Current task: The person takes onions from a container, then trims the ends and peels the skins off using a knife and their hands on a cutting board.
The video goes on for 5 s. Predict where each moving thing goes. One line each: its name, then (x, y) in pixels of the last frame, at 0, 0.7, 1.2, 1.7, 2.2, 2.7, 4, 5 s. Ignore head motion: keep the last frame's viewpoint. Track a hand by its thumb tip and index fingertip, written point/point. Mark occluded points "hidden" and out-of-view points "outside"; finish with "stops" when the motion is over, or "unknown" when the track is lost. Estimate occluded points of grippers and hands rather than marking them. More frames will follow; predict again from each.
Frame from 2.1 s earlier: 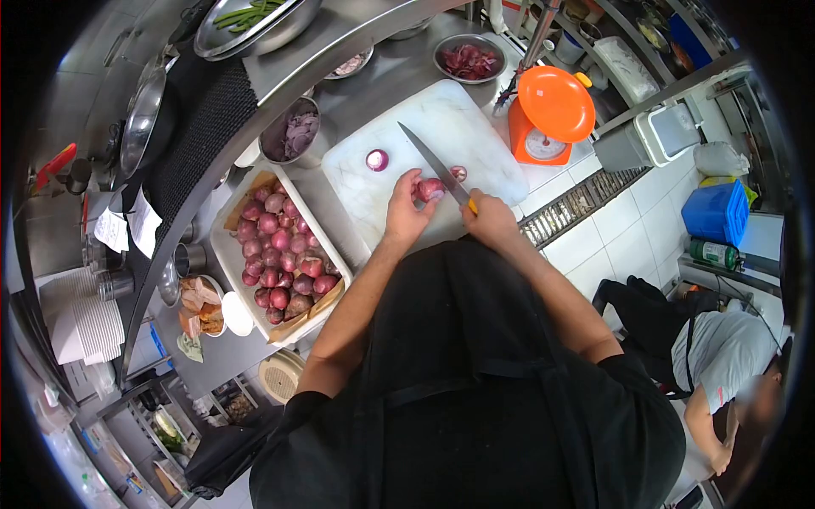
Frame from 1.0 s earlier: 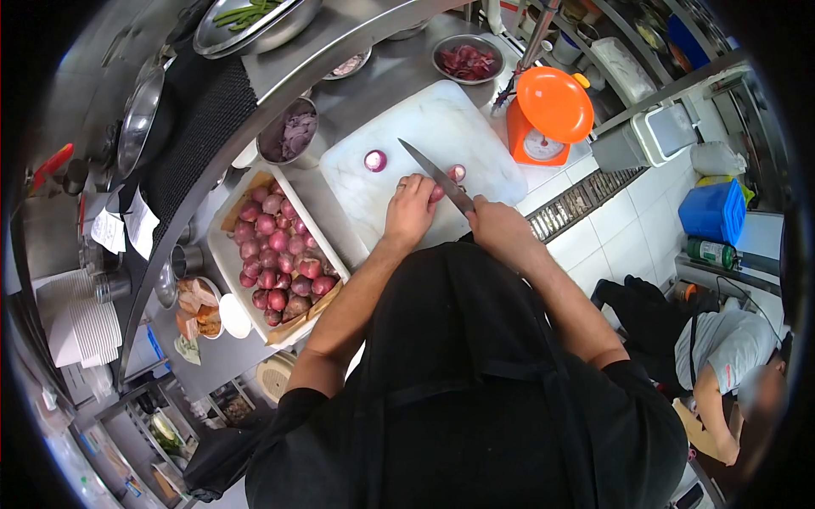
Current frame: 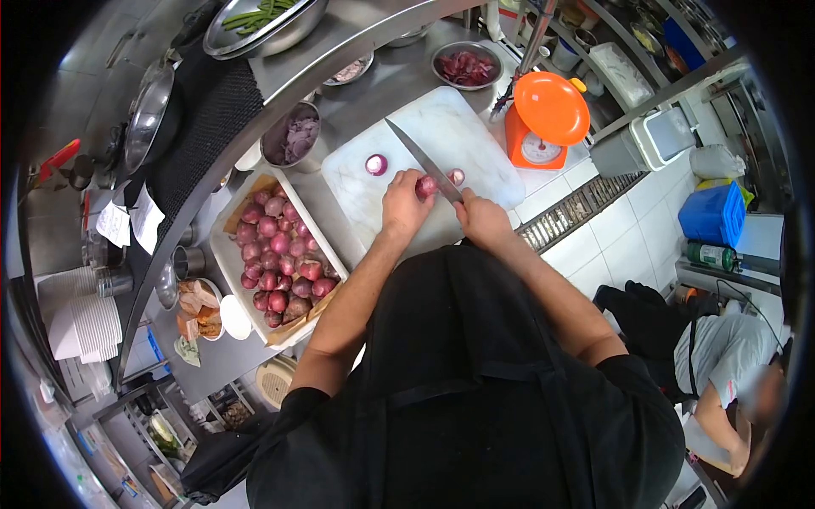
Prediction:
chef's knife with yellow handle: (430, 168) (434, 162) (448, 156) (451, 161) (452, 158) (439, 157) (429, 159) (443, 160)
left hand: (430, 195)/(421, 180) (434, 194)/(422, 182) (445, 201)/(431, 191) (445, 199)/(436, 186) (444, 199)/(438, 184) (436, 198)/(427, 179) (434, 201)/(424, 188) (430, 199)/(418, 176)
right hand: (457, 206)/(467, 203) (457, 201)/(465, 200) (457, 192)/(469, 192) (448, 190)/(459, 201) (448, 189)/(456, 197) (439, 192)/(447, 195) (437, 197)/(451, 200) (455, 189)/(475, 196)

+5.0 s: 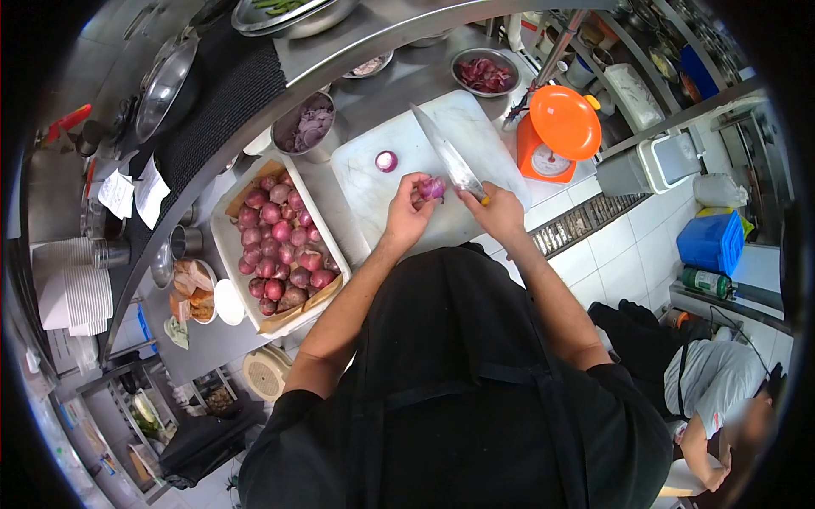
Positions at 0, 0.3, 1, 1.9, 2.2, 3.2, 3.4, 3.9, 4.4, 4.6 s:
small red onion: (430, 190) (428, 190) (436, 194) (447, 199) (444, 197) (450, 204) (446, 202) (440, 194) stops
left hand: (438, 200)/(428, 176) (428, 203)/(426, 180) (433, 206)/(435, 183) (441, 210)/(447, 188) (438, 206)/(442, 184) (445, 213)/(451, 192) (445, 213)/(449, 193) (443, 207)/(437, 182) stops
right hand: (464, 193)/(482, 202) (465, 192)/(478, 200) (463, 195)/(476, 200) (460, 196)/(474, 210) (457, 198)/(481, 210) (463, 198)/(475, 213) (458, 202)/(472, 215) (466, 201)/(488, 208) (471, 203)/(491, 210) unknown

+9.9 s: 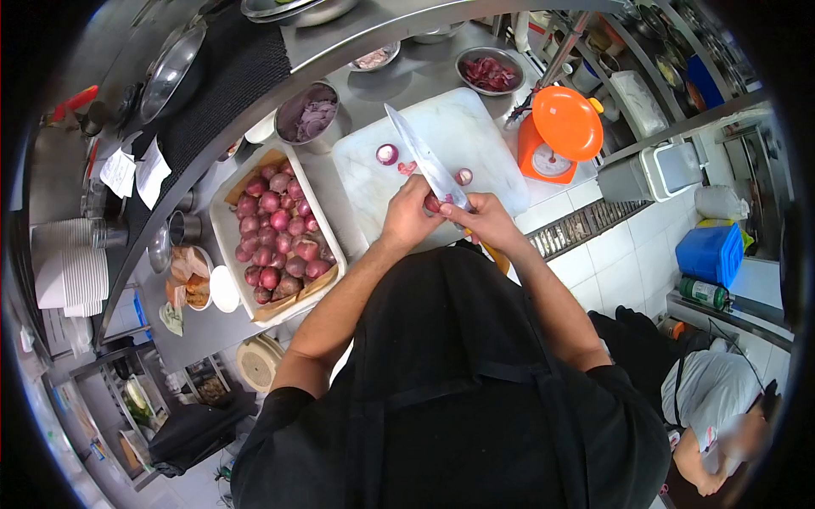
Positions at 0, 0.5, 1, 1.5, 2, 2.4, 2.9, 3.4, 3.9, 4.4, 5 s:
chef's knife with yellow handle: (436, 172) (457, 153) (443, 155) (447, 148) (436, 152) (443, 152) (459, 154) (433, 163) (433, 153) (432, 149) (438, 142)
small red onion: (433, 202) (417, 185) (422, 183) (424, 185) (428, 188) (430, 187) (432, 187) (420, 189) (425, 184) stops
left hand: (444, 209)/(436, 190) (428, 191)/(413, 172) (432, 194)/(417, 172) (432, 193)/(421, 172) (438, 196)/(435, 178) (441, 197)/(435, 179) (437, 200)/(428, 178) (430, 196)/(423, 173) (423, 192)/(422, 168) (420, 191)/(419, 167) (425, 192)/(426, 172)
right hand: (442, 209)/(455, 224) (460, 194)/(473, 212) (459, 177)/(468, 190) (448, 191)/(470, 189) (444, 197)/(460, 183) (445, 191)/(462, 189) (460, 183)/(472, 200) (446, 200)/(465, 199) (445, 191)/(464, 195) (440, 195)/(458, 185) (440, 188)/(463, 186)

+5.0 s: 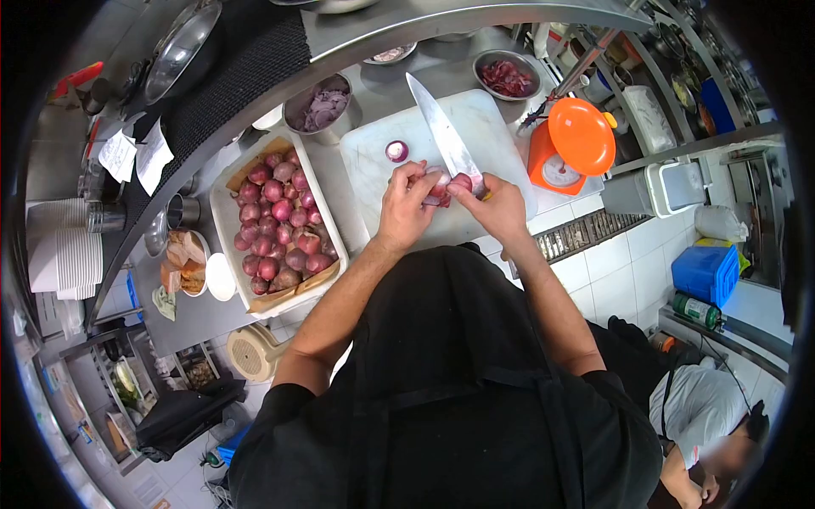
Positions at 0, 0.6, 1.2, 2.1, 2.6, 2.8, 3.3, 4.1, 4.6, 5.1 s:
chef's knife with yellow handle: (452, 145) (457, 145) (458, 151) (457, 165) (461, 167) (472, 157) (458, 157) (456, 163) stops
small red onion: (436, 183) (439, 184) (447, 189) (447, 202) (446, 200) (451, 195) (449, 197) (448, 200) (441, 191) (402, 184)
left hand: (435, 194)/(439, 175) (437, 197)/(442, 177) (445, 202)/(451, 182) (445, 213)/(453, 191) (444, 211)/(450, 188) (441, 207)/(449, 187) (440, 207)/(451, 186) (438, 212)/(449, 190) (441, 207)/(438, 179) (413, 190)/(399, 180)
right hand: (451, 192)/(473, 192) (456, 193)/(482, 197) (460, 200)/(489, 199) (462, 209)/(481, 212) (460, 220)/(481, 214) (466, 214)/(492, 211) (458, 214)/(488, 206) (463, 207)/(478, 209) (468, 210)/(480, 214) (470, 190)/(485, 202)

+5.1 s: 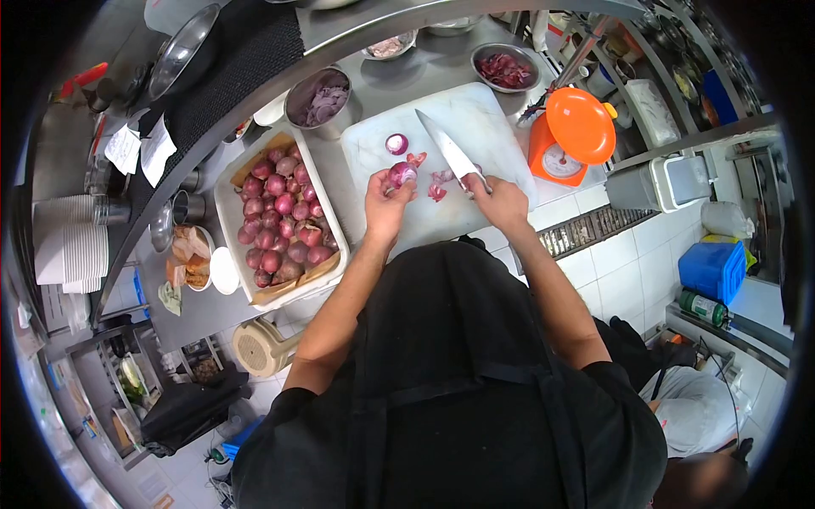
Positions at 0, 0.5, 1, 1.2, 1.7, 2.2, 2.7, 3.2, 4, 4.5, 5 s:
chef's knife with yellow handle: (456, 157) (462, 157) (446, 149) (442, 154) (445, 142) (433, 153) (437, 150) (436, 150) (438, 150) (430, 163) (439, 153)
small red onion: (401, 176) (417, 179) (427, 178) (426, 178) (435, 183) (427, 185) (428, 182) (431, 183) (434, 185) stops
left hand: (412, 181)/(398, 172) (425, 188)/(413, 172) (432, 193)/(426, 167) (429, 191)/(425, 166) (422, 182)/(438, 180) (421, 184)/(433, 172) (429, 190)/(431, 174) (432, 190)/(431, 174) (439, 195)/(431, 172) stops
right hand: (469, 180)/(485, 193) (467, 191)/(492, 189) (460, 186)/(478, 177) (457, 191)/(472, 184) (454, 180)/(472, 182) (448, 192)/(467, 191) (452, 188)/(469, 189) (453, 187)/(470, 183) (458, 187)/(473, 182) (453, 196)/(469, 185) (459, 191)/(474, 181)

